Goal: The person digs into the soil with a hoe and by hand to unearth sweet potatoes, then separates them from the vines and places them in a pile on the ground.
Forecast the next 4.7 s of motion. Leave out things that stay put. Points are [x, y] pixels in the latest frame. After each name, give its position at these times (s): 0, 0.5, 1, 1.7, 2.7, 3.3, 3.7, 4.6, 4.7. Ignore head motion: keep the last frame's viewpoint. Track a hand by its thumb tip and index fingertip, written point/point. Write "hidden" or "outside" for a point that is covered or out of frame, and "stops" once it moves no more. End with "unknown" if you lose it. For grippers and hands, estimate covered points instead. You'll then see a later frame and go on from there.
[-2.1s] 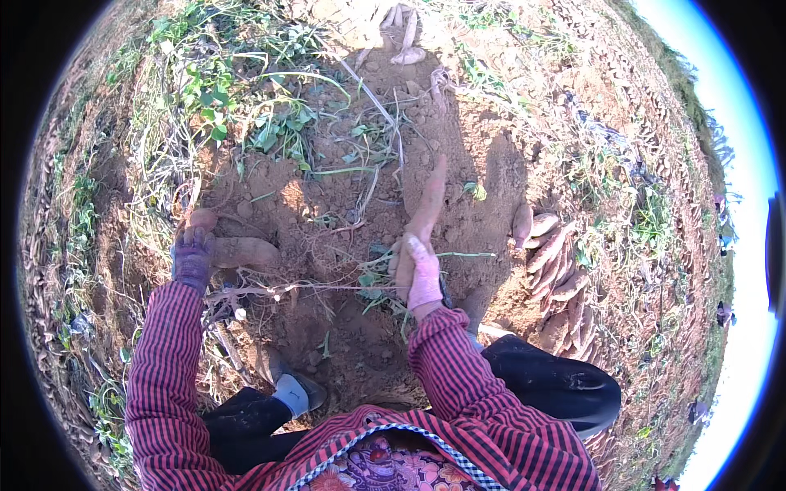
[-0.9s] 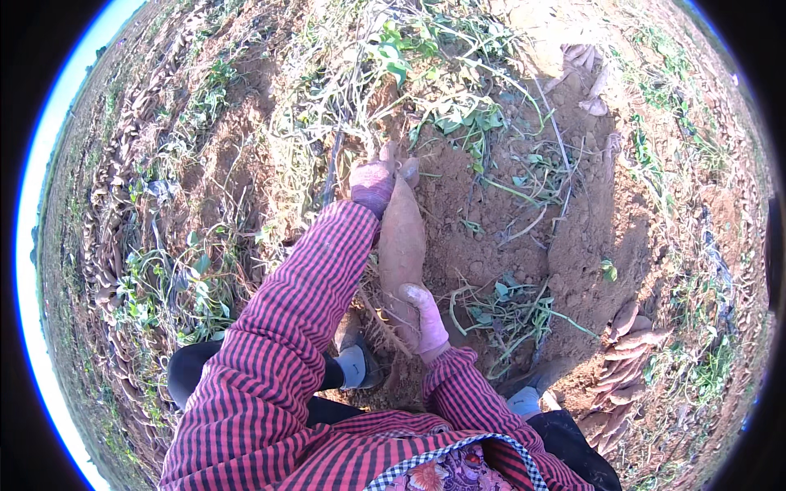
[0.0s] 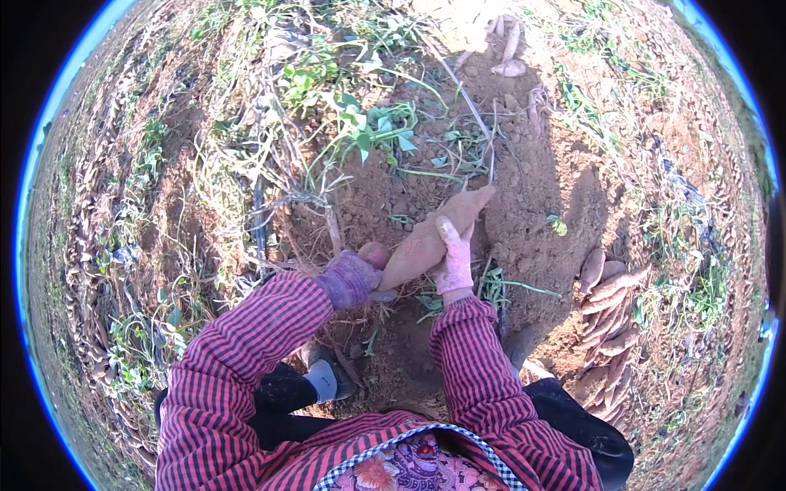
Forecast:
large plump sweet potato: [432, 238] [568, 254] [599, 239] stops
small round sweet potato: [372, 255] [373, 244] [359, 268] hidden [613, 260] stops
bare vine stem with roots: [348, 307] [350, 267] [341, 251] [104, 308] hidden hidden hidden hidden hidden
long soil-covered sweet potato: hidden hidden hidden hidden hidden hidden hidden [333, 212] [329, 188]
black drip irrigation hose: [259, 221] [259, 221] [259, 221] [259, 221] [232, 226] [233, 204] [207, 207] [219, 168] [219, 168]
left hand: [382, 300]/[377, 277] [373, 276]/[359, 273] [367, 256]/[348, 261] [120, 291]/[117, 297] [240, 261]/[241, 257] [300, 249]/[298, 244] [223, 275]/[223, 272] [315, 212]/[316, 207] [311, 221]/[317, 215]
right hand: [441, 222]/[459, 207] [583, 228]/[607, 236] [344, 281]/[361, 228] [605, 272]/[626, 255] [330, 201]/[329, 190] [344, 288]/[361, 282] [353, 229]/[358, 214] [316, 200]/[342, 188] [324, 193]/[334, 195]

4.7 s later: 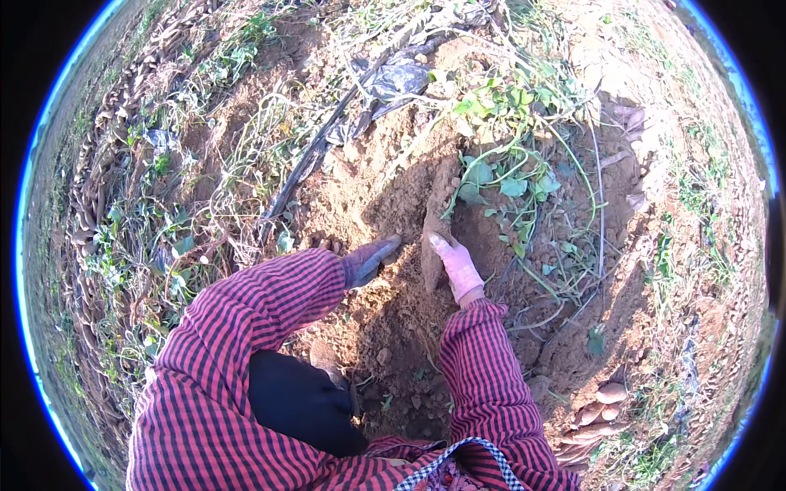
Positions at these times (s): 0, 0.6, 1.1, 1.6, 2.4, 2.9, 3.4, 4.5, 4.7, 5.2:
long soil-covered sweet potato: [436, 227] [464, 266] [405, 344] [380, 330] [392, 330] [417, 327] [598, 372] [622, 361] stops
long pointed reddish sweet potato: hidden hidden [370, 213] [370, 213] [370, 213] [370, 213] [370, 215] [398, 318] [584, 345] [599, 350]
leafy sweet potato vine: [504, 135] [554, 160] [477, 211] [477, 217] [262, 180] stops
left hand: [398, 250]/[404, 240] [474, 173]/[496, 169] [345, 299]/[339, 289] [450, 243]/[495, 211] [318, 267]/[303, 206] [375, 251]/[371, 211] [344, 244]/[346, 198] [366, 216]/[365, 213] [360, 238]/[358, 228] [356, 271]/[349, 251]
right hand: [433, 235]/[433, 231] [445, 294]/[460, 283] [427, 368]/[445, 325] [391, 346]/[406, 317] [455, 336]/[461, 298] [397, 336]/[381, 342] [607, 353]/[601, 333] [406, 303]/[406, 286] [588, 333]/[597, 324] [584, 348]/[582, 336]

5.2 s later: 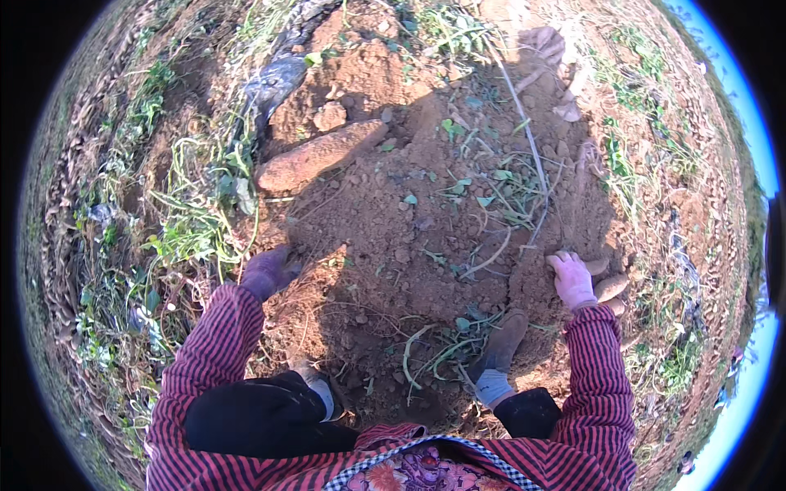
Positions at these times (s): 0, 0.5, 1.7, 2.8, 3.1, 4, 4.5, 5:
long pointed reddish sweet potato: [566, 267] [585, 268] hidden hidden hidden hidden hidden hidden
thick soil-covered sweet potato: [322, 156] [326, 154] [592, 273] [606, 276] stops
slender reddish sweet potato: hidden hidden [314, 243] [343, 256] [361, 260] [609, 258] [609, 303] [609, 303]
leafy sweet potato vine: [203, 221] [203, 221] [209, 225] [209, 219] [211, 215] [151, 202] [165, 202] [165, 202]
left hand: [299, 267]/[288, 252] [270, 193]/[267, 170] [249, 285]/[244, 288] [294, 240]/[307, 226] [295, 240]/[312, 235] [134, 246]/[132, 237] [348, 186]/[350, 168] [258, 245]/[254, 235]
right hand: [559, 272]/[553, 261] [427, 195]/[416, 160] [599, 271]/[604, 243] [349, 302]/[364, 266] [368, 299]/[381, 268] [588, 258]/[609, 252] [355, 181]/[368, 181] [373, 299]/[390, 289]

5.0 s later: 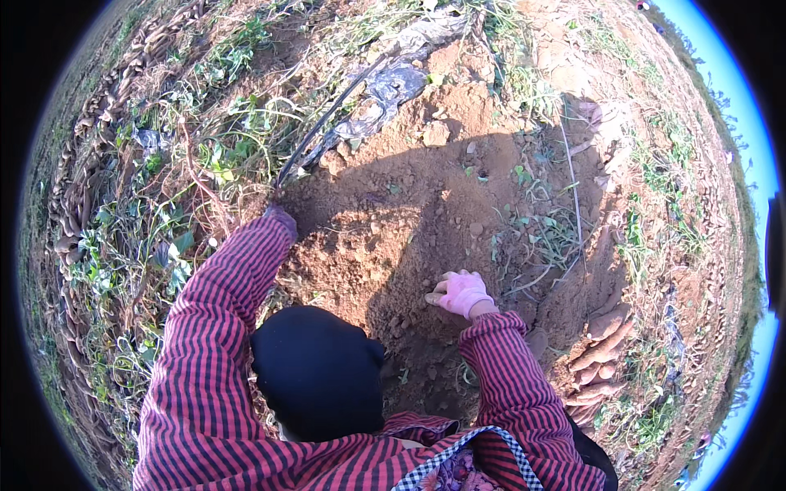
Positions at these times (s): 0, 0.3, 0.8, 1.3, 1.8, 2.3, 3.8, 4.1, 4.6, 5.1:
black drip irrigation hose: [307, 141] [307, 141] [330, 107] [344, 125] [318, 140] [318, 140] hidden hidden hidden hidden
pale curved sweet potato: hidden hidden hidden hidden hidden hidden [577, 243] [577, 243] [581, 246] [598, 265]
long pointed sweet potato: hidden hidden hidden hidden hidden hidden [608, 217] [608, 217] [592, 228] [593, 247]
tapered pink sweet potato: hidden hidden hidden hidden hidden hidden [597, 213] [597, 213] [594, 216] [587, 239]
left hand: [323, 223]/[318, 213] [342, 190]/[319, 171] [343, 134]/[343, 125] [419, 142]/[410, 136] [325, 208]/[324, 184] [316, 196]/[310, 190] [508, 231]/[492, 223] [581, 209]/[575, 193] [564, 244]/[556, 247] [577, 285]/[580, 274]
right hand: [427, 298]/[439, 294] [447, 237]/[446, 231] [409, 107]/[420, 116] [406, 169]/[408, 171] [451, 114]/[457, 106] [420, 183]/[417, 180] [546, 259]/[536, 246] [545, 254]/[534, 248] [587, 270]/[577, 266] [588, 263]/[594, 270]

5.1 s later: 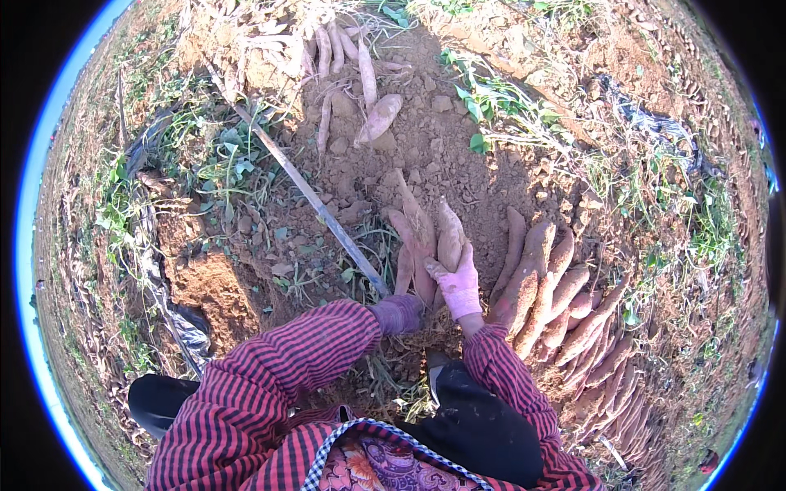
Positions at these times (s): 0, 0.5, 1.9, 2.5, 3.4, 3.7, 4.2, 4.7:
pale curved sweet potato: [450, 236] [468, 220] [474, 234] [474, 234] hidden hidden hidden hidden
long pointed sweet potato: [419, 233] [420, 236] [508, 213] stops
tapered pink sweet potato: [404, 233] [417, 261] hidden hidden hidden hidden hidden hidden
narrow pink sweet potato: [403, 270] [403, 285] [396, 280] [559, 261] hidden hidden hidden hidden
plump oval sweet potato: [379, 119] [379, 119] [379, 119] [379, 119] [388, 114] [417, 130] [474, 171] hidden
thin crooked sweet potato: [324, 124] [324, 124] [324, 124] [324, 124] [324, 124] [330, 110] [385, 74] [339, 153]
long pale pink sweet potato: [367, 74] [367, 74] [367, 74] [367, 74] [367, 74] [367, 74] [393, 70] [349, 148]
left hand: [440, 293]/[438, 270] [440, 341]/[439, 330] [340, 356]/[335, 351] [325, 324]/[325, 322] [335, 144]/[319, 127] [346, 135]/[343, 132] [400, 111]/[381, 88] [341, 195]/[328, 177]
right hand: [427, 264]/[456, 237] [480, 243]/[487, 210] [399, 271]/[405, 234] [532, 271]/[559, 238] [380, 130]/[411, 109] [433, 149]/[451, 140] [457, 205]/[467, 189] [416, 92]/[414, 75]

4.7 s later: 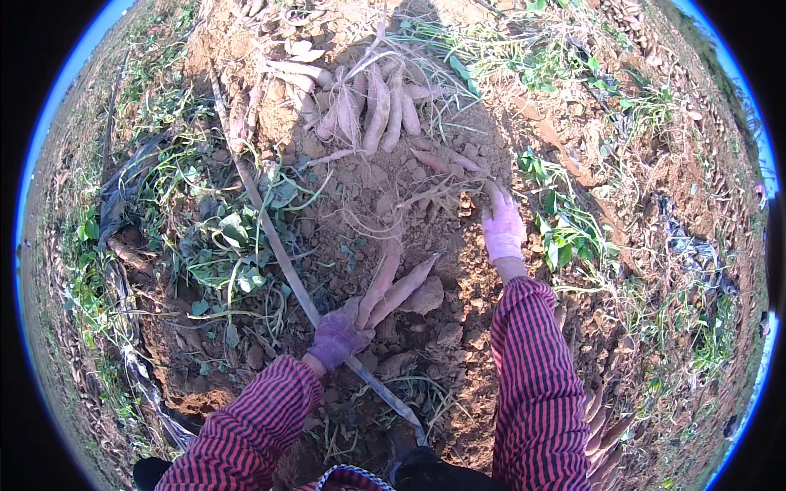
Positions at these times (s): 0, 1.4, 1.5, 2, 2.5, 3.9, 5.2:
black plastic mulch sheet: [169, 423] [169, 423] [169, 423] [169, 423] hidden [155, 335] [124, 304]
thin crooked sweet potato: [381, 280] [409, 374] [409, 428] [407, 400] [385, 396] hidden hidden
long pale pink sweet potato: [402, 290] [431, 379] [401, 405] [419, 418] [391, 449] hidden hidden
left hand: [377, 331]/[360, 299] [375, 371]/[379, 352] [353, 346]/[368, 340] [373, 327]/[389, 325] [366, 346]/[375, 332] [172, 398]/[173, 396] [150, 338]/[121, 319]
right hand: [487, 208]/[489, 183] [406, 399]/[435, 355] [398, 420]/[417, 374] [405, 425]/[423, 393] [408, 433]/[415, 411] [180, 374]/[180, 354] [223, 377]/[218, 349]

